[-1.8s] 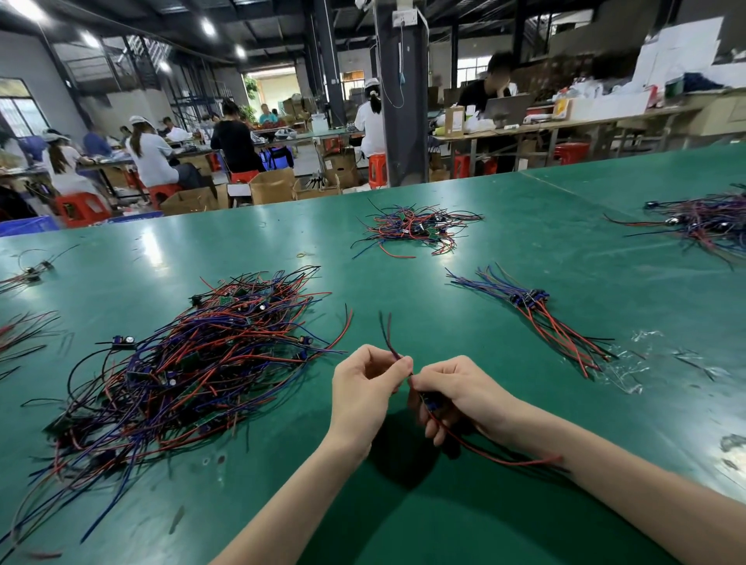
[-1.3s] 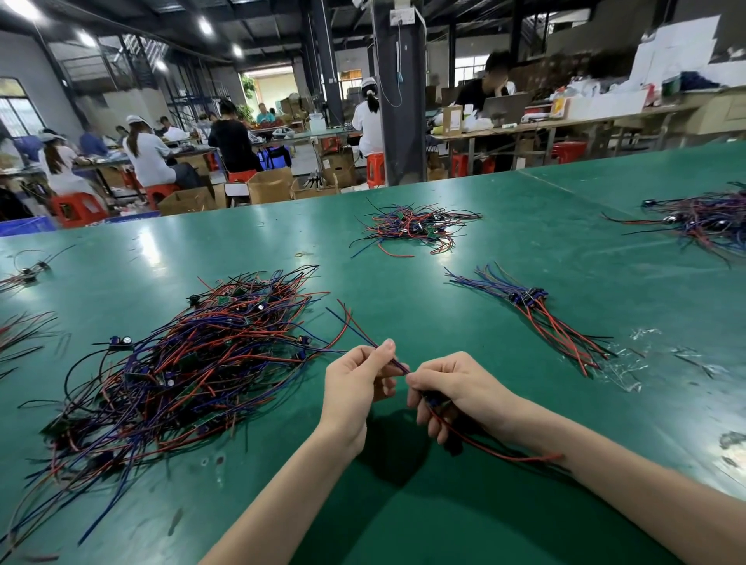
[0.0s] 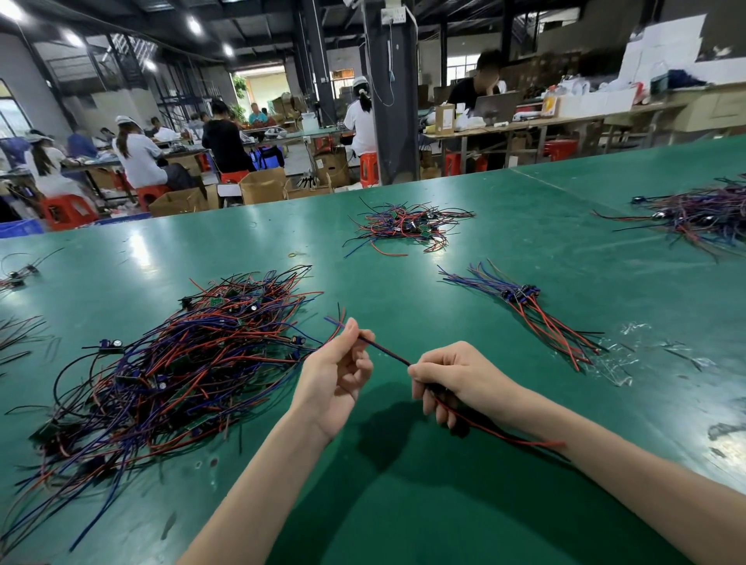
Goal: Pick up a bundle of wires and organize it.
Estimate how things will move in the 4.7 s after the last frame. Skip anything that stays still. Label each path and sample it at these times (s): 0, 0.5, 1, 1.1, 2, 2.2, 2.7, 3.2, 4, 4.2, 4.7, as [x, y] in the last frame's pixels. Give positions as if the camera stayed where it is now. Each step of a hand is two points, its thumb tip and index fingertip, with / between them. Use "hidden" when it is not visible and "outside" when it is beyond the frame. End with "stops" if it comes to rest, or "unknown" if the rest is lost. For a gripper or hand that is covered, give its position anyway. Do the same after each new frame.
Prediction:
small circuit module with red, blue and black wires: [435, 388] [435, 390] [434, 394] [431, 397] [429, 406] [431, 405] [428, 398] [421, 346] [420, 347] [425, 344] [453, 324]
left hand: [359, 321]/[369, 333] [340, 320]/[346, 329] [326, 320]/[330, 329] [324, 320]/[330, 329] [323, 321]/[314, 364] [324, 320]/[341, 345] [319, 315]/[339, 339] [360, 330]/[359, 344] [416, 372]/[421, 385] [425, 378]/[432, 378] [443, 389]/[452, 386]
right hand: [409, 370]/[417, 396] [412, 371]/[418, 397] [406, 379]/[416, 404] [401, 383]/[412, 407] [399, 397]/[414, 421] [402, 398]/[415, 420] [402, 391]/[408, 410] [415, 364]/[405, 347] [410, 367]/[403, 345] [416, 362]/[409, 343] [440, 341]/[437, 324]

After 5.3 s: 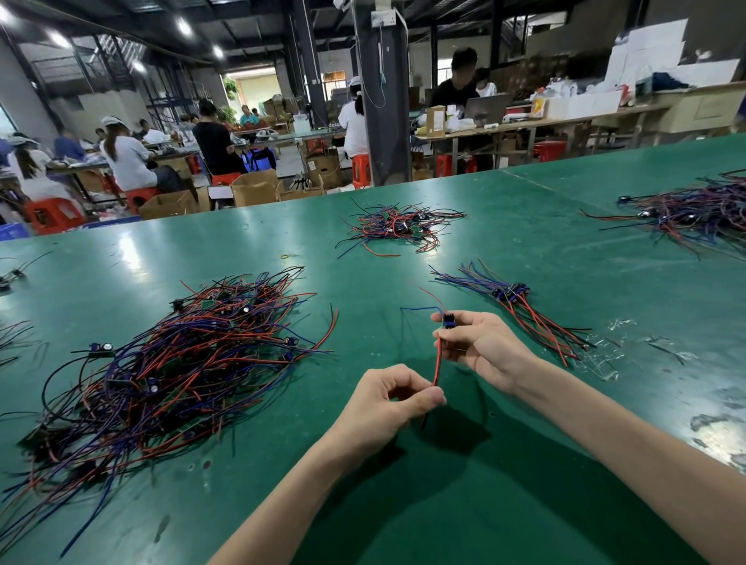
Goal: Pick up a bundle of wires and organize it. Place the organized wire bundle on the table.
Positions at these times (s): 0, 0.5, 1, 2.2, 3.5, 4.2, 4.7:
left hand: [441, 394]/[439, 402] [448, 399]/[431, 412] [446, 399]/[447, 406] [451, 385]/[450, 403] [453, 395]/[441, 430] [247, 310]/[235, 322] [236, 322]/[242, 316]
right hand: [437, 336]/[429, 318] [433, 340]/[427, 321] [431, 346]/[426, 327] [440, 328]/[439, 309] [487, 338]/[474, 316] [460, 332]/[445, 329] [455, 328]/[445, 329]

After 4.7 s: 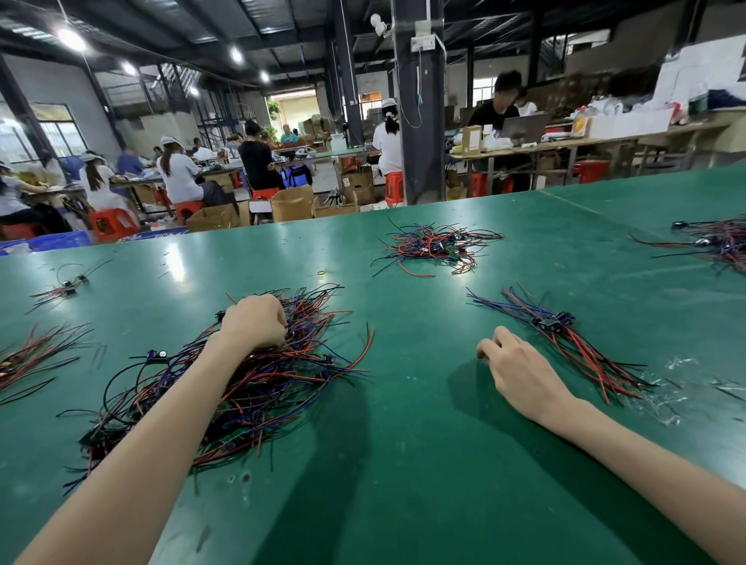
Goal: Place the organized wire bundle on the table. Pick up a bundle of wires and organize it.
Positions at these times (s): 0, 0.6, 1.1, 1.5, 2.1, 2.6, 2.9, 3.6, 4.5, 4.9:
small circuit module with red, blue and black wires: hidden [258, 248] [305, 247] [427, 370] [443, 391] [450, 393] [456, 385] [459, 381] [455, 395] [454, 410]
left hand: [278, 337]/[283, 331] [257, 241]/[238, 225] [296, 240]/[305, 244] [424, 355]/[430, 377] [441, 373]/[440, 383] [445, 375]/[447, 385] [452, 378]/[464, 394] [461, 377]/[462, 394] [457, 380]/[460, 392] [456, 397]/[456, 403]
right hand: [496, 356]/[484, 356] [490, 356]/[482, 357] [488, 353]/[481, 354] [454, 376]/[450, 354] [447, 399]/[444, 380] [455, 390]/[455, 385] [458, 379]/[454, 376] [454, 368]/[454, 367] [451, 370]/[457, 370] [454, 360]/[462, 375]

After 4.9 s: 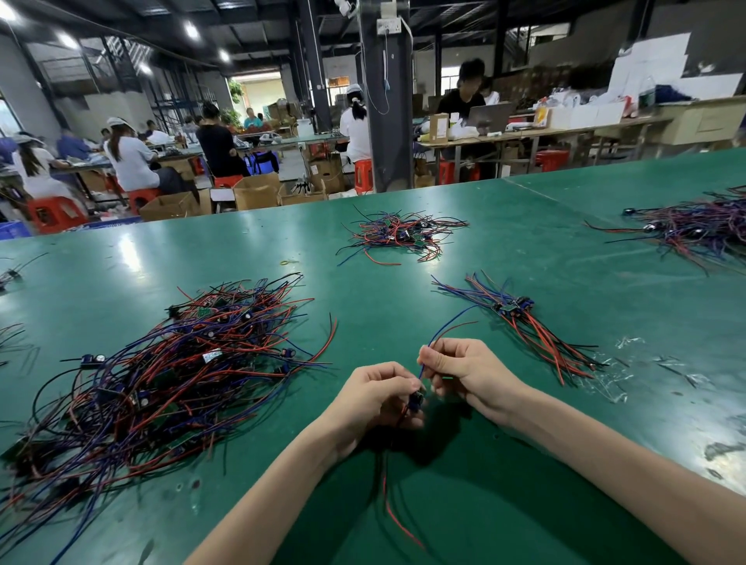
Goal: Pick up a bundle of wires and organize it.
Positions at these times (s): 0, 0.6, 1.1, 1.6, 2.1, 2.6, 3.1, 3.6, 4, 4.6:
small circuit module with red, blue and black wires: [415, 400] [403, 403] [394, 401] [389, 396] [390, 399] [387, 397] [393, 401] [404, 409] stops
left hand: [417, 387]/[416, 392] [421, 379]/[421, 391] [413, 380]/[409, 389] [407, 378]/[403, 388] [409, 378]/[407, 387] [407, 376]/[408, 386] [416, 381]/[420, 391] [428, 388]/[432, 400] [431, 393]/[436, 403] [434, 392]/[434, 402]
right hand: [415, 349]/[423, 364] [410, 358]/[421, 368] [427, 350]/[420, 365] [439, 342]/[442, 354] [448, 328]/[437, 339] [449, 317]/[462, 339] [465, 314]/[451, 337] [461, 306]/[447, 332] [459, 324]/[450, 335] [459, 309]/[450, 331]

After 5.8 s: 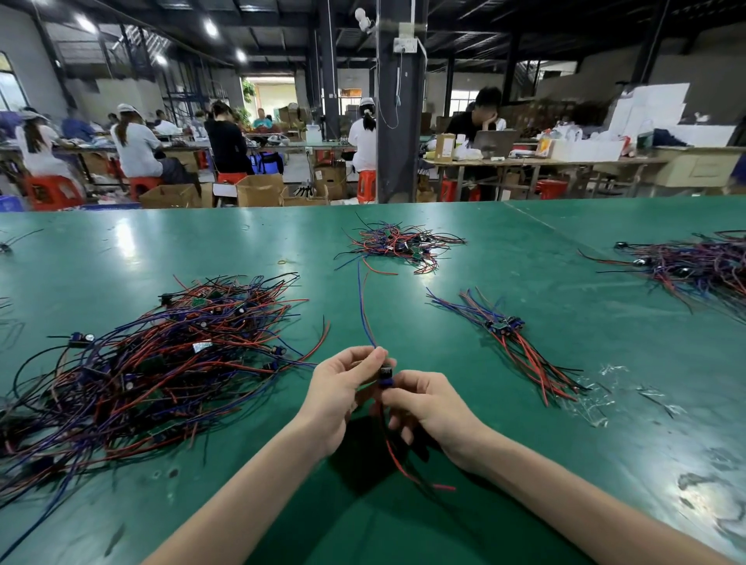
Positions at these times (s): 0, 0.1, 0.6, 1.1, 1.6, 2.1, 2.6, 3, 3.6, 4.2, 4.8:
small circuit module with red, blue and black wires: [385, 376] [390, 374] [372, 353] [380, 355] [374, 351] [362, 346] [350, 342] [340, 340] [348, 342] [344, 341] [347, 327]
left hand: [385, 353]/[387, 357] [392, 359]/[397, 366] [383, 358]/[384, 358] [387, 375]/[388, 362] [385, 367]/[384, 358] [372, 357]/[373, 351] [361, 351]/[359, 345] [351, 349]/[351, 347] [357, 353]/[355, 343] [354, 356]/[352, 342] [357, 339]/[351, 331]
right hand: [379, 396]/[377, 400] [382, 392]/[380, 395] [381, 396]/[384, 402] [383, 387]/[382, 394] [382, 386]/[384, 395] [380, 414]/[377, 424] [390, 424]/[381, 434] [389, 430]/[370, 432] [387, 394]/[361, 377] [389, 403]/[372, 408] [409, 430]/[395, 438]

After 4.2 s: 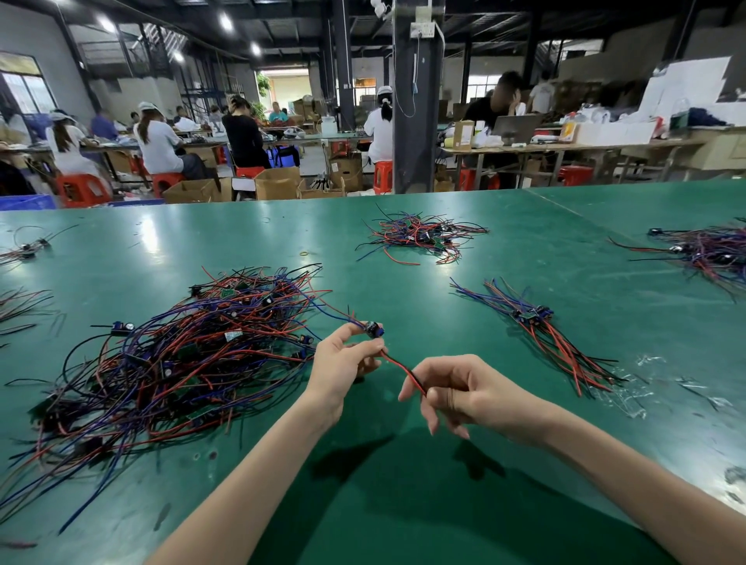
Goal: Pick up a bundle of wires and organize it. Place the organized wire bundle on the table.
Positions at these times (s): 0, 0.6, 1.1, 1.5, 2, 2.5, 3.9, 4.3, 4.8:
small circuit module with red, blue and black wires: [373, 330] [376, 315] [361, 316] [362, 323] [362, 326] [361, 327] [528, 250] [556, 310] [564, 321]
left hand: [382, 345]/[379, 331] [385, 328]/[379, 320] [372, 327]/[366, 320] [371, 332]/[367, 327] [370, 338]/[369, 331] [370, 338]/[368, 333] [404, 354]/[413, 348] [401, 359]/[413, 353] [401, 337]/[394, 364]
right hand: [421, 391]/[404, 396] [439, 418]/[426, 426] [435, 411]/[420, 422] [424, 408]/[403, 418] [430, 412]/[405, 421] [432, 411]/[407, 419] [524, 295]/[516, 308] [558, 328]/[563, 336] [504, 363]/[488, 358]

